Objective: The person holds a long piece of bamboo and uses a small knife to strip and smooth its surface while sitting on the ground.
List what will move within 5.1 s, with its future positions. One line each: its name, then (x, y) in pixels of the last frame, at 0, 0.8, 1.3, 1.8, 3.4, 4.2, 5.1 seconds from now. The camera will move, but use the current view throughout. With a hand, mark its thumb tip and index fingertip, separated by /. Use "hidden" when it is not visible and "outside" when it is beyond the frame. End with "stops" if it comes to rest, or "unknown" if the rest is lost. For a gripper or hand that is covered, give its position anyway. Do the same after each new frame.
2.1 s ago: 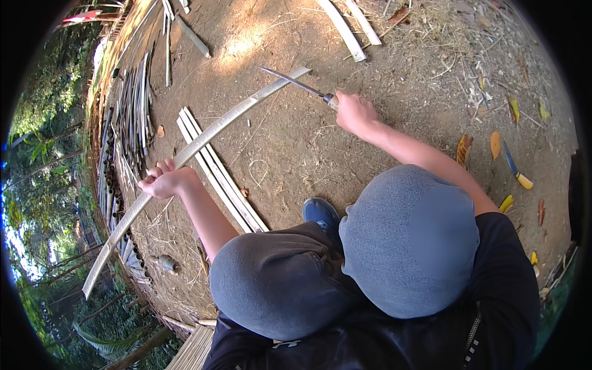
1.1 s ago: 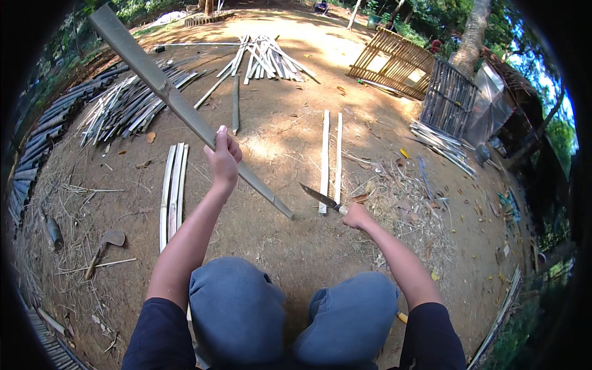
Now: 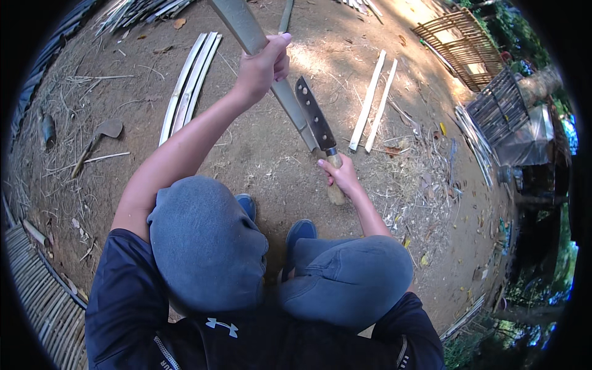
long split bamboo strip: (250, 37) (235, 35) (247, 41) (245, 39) (237, 41) (225, 37) (228, 39)
wooden-handled knife with holes in blade: (325, 137) (318, 127) (322, 125) (324, 129) (311, 136) (316, 148) (311, 144)
left hand: (284, 33)/(268, 59) (272, 32)/(257, 57) (269, 29)/(258, 55) (273, 29)/(260, 55) (261, 28)/(242, 49) (251, 28)/(235, 46) (251, 26)/(237, 46)

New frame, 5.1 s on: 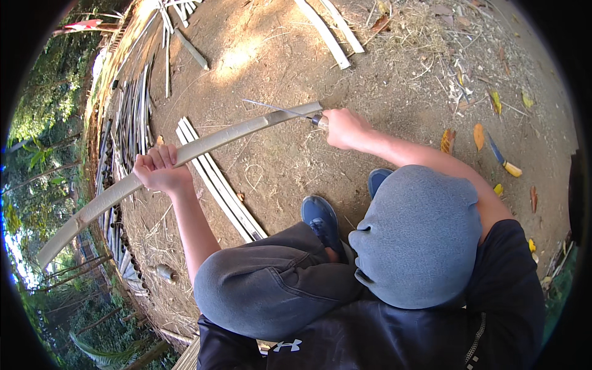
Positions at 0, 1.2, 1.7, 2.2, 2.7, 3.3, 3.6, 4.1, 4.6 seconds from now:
long split bamboo strip: (143, 177) (143, 172) (142, 177) (144, 178) (145, 174) (145, 168) (146, 162) (143, 163) (142, 167)
wooden-handled knife with holes in blade: (302, 116) (325, 109) (331, 113) (349, 115) (339, 106) (324, 111) (315, 111) (303, 113) (311, 117)
left hand: (140, 154)/(152, 170) (142, 150)/(154, 166) (142, 153)/(153, 168) (142, 155)/(155, 168) (142, 153)/(155, 165) (143, 139)/(160, 163) (142, 132)/(157, 153) (142, 135)/(157, 157) (139, 138)/(155, 162)
right hand: (337, 129)/(335, 126) (352, 126)/(349, 122) (360, 130)/(357, 125) (374, 134)/(372, 128) (361, 130)/(363, 124) (349, 139)/(351, 131) (339, 138)/(342, 132) (334, 142)/(332, 130) (336, 146)/(336, 136)

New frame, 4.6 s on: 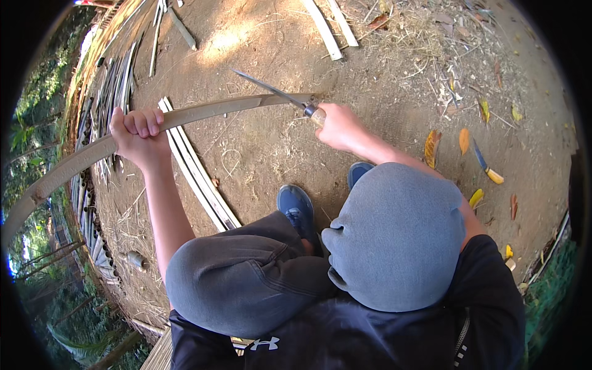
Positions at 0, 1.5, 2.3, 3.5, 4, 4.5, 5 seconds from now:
long split bamboo strip: (116, 142) (120, 146) (113, 152) (96, 146) (105, 149) (107, 155) (105, 157)
wooden-handled knife with holes in blade: (296, 103) (320, 109) (341, 108) (281, 76) (269, 97) (278, 100) (275, 97)
left hand: (116, 111)/(130, 137) (115, 118)/(127, 144) (113, 120)/(127, 140) (86, 135)/(105, 126) (90, 131)/(110, 138) (98, 134)/(111, 146) (96, 136)/(109, 147)
right hand: (319, 134)/(321, 125) (346, 133)/(344, 128) (368, 128)/(366, 123) (308, 102)/(312, 99) (297, 122)/(296, 116) stops

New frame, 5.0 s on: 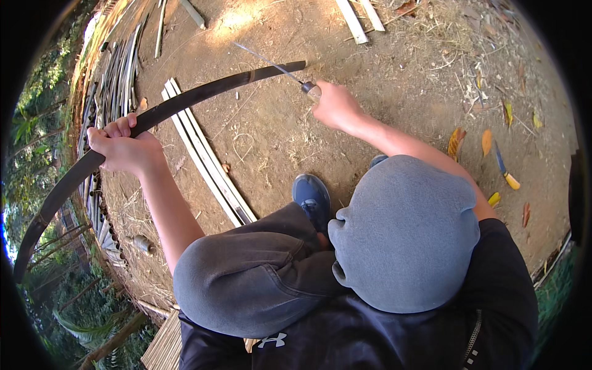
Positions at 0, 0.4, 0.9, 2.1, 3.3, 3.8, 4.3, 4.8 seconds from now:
wooden-handled knife with holes in blade: (296, 79) (295, 79) (298, 70) (313, 74) (288, 74) (270, 77) (279, 85) (293, 77)
right hand: (319, 110)/(319, 99) (319, 107)/(318, 94) (323, 97)/(320, 94) (333, 95)/(334, 93) (313, 103)/(312, 99) (303, 108)/(301, 91) (315, 109)/(313, 97) (319, 105)/(318, 100)

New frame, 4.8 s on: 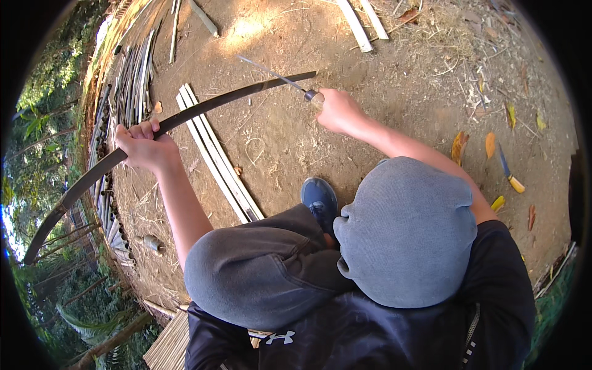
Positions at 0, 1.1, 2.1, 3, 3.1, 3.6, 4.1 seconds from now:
wooden-handled knife with holes in blade: (297, 87) (277, 81) (296, 89) (302, 91) (304, 88) (297, 92) (302, 87)
right hand: (322, 113)/(322, 108) (313, 98)/(312, 94) (320, 111)/(318, 97) (318, 114)/(319, 99) (321, 115)/(323, 102) (317, 115)/(317, 100) (323, 111)/(324, 102)

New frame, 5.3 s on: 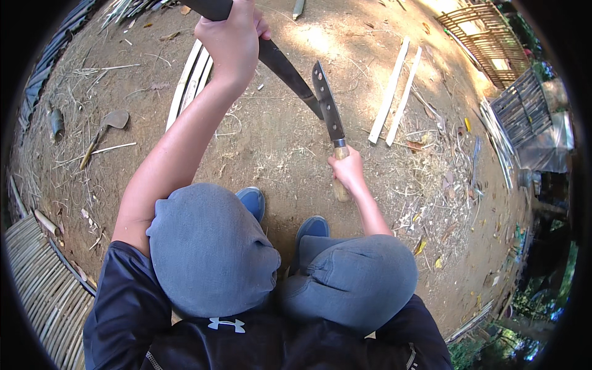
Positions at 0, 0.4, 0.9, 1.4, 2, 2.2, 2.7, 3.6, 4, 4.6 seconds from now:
long split bamboo strip: (211, 7) (203, 9) (195, 8) (183, 16) (198, 9) (195, 13) (195, 10) (200, 9) (209, 6) (208, 10)
wooden-handled knife with holes in blade: (335, 128) (334, 127) (328, 119) (323, 117) (333, 127) (326, 130) (332, 133) (332, 139) (311, 115) (327, 113)
left hand: outside/(239, 11) outside/(231, 11) outside/(222, 5) outside/(211, 12) outside/(221, 11) outside/(219, 11) outside/(222, 8) outside/(223, 8) outside/(226, 7) outside/(235, 15)
right hand: (329, 158)/(336, 158) (330, 157)/(336, 157) (326, 148)/(333, 147) (322, 148)/(328, 140) (329, 152)/(333, 151) (322, 156)/(328, 154) (327, 157)/(330, 155) (328, 163)/(331, 160) (311, 147)/(316, 140) (323, 143)/(328, 135)

